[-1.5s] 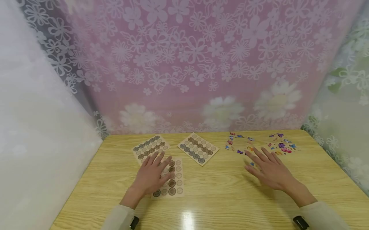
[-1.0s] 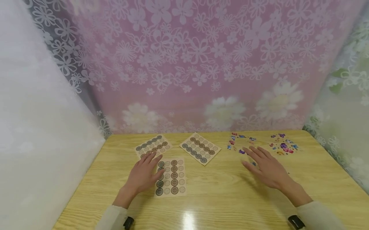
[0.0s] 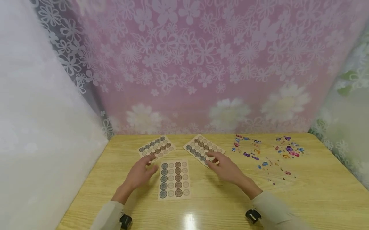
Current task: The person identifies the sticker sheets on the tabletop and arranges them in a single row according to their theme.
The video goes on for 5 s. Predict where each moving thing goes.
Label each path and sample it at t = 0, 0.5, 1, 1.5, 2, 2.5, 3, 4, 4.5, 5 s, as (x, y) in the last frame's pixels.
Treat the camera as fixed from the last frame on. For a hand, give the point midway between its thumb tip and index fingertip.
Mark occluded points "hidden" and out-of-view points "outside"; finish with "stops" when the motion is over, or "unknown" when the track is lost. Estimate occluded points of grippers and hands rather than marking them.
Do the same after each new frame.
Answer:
kraft sheet of round stickers: (175, 180) (175, 180) (175, 180) (175, 180) (175, 179) (175, 179) (175, 179) (175, 184) (165, 187) (148, 191)
left hand: (161, 161) (164, 161) (165, 163) (166, 164) (166, 164) (166, 164) (166, 163) (167, 163) (158, 165) (143, 168)
right hand: (209, 157) (194, 158) (190, 160) (189, 160) (188, 161) (188, 161) (188, 162) (190, 162) (181, 165) (166, 169)

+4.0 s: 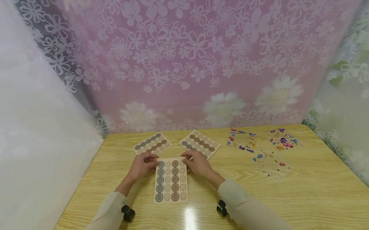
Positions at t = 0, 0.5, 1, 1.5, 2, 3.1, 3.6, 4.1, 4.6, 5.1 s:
kraft sheet of round stickers: (171, 180) (161, 184) (144, 188) (132, 190) (121, 192) (117, 192) stops
left hand: (163, 160) (153, 163) (139, 166) (130, 167) (121, 170) stops
right hand: (186, 158) (177, 161) (162, 166) (152, 168) (143, 170) stops

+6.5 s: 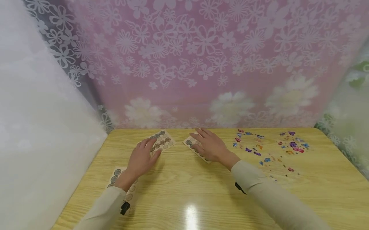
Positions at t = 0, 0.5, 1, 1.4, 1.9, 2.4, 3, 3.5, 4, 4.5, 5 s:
kraft sheet of round stickers: (204, 146) (204, 146) (204, 146) (204, 146) (203, 147) (203, 148) (203, 148) (204, 151) (202, 155) (188, 163) (169, 179)
left hand: (163, 145) (180, 140) (188, 139) (191, 140) (190, 143) (189, 142) (191, 142) (191, 141) (191, 139) (182, 145) (165, 156)
right hand: (196, 140) (205, 134) (206, 133) (205, 132) (201, 131) (201, 132) (203, 133) (205, 135) (205, 136) (197, 143) (183, 157)

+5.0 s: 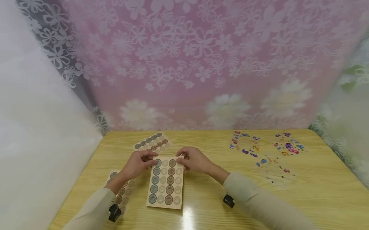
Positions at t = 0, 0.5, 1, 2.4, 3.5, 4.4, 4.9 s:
kraft sheet of round stickers: (167, 181) (154, 191) (150, 194) stops
left hand: (162, 158) (153, 168) (151, 171) (149, 172) stops
right hand: (180, 159) (170, 170) (168, 172) stops

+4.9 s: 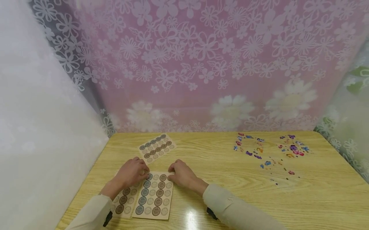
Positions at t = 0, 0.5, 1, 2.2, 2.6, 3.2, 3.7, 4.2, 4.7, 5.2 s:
left hand: (153, 174) (153, 174) (152, 169) (155, 140) (163, 136) (171, 134) stops
right hand: (173, 175) (173, 175) (173, 169) (178, 143) (177, 144) (177, 146) (180, 147) (180, 147) (180, 147) (180, 143)

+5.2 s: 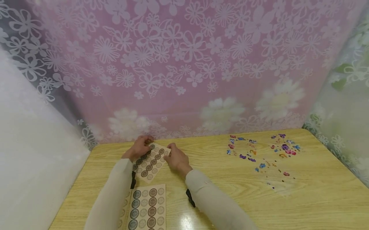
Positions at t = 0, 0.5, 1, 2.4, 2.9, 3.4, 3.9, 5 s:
kraft sheet of round stickers: (150, 163) (152, 163) (154, 162) (177, 167) (187, 190) (187, 203) (186, 204) (186, 206)
left hand: (157, 143) (156, 144) (157, 143) (167, 144) (176, 167) (177, 177) (177, 179) (176, 183)
right hand: (170, 151) (171, 150) (173, 147) (192, 144) (201, 166) (201, 177) (199, 179) (198, 181)

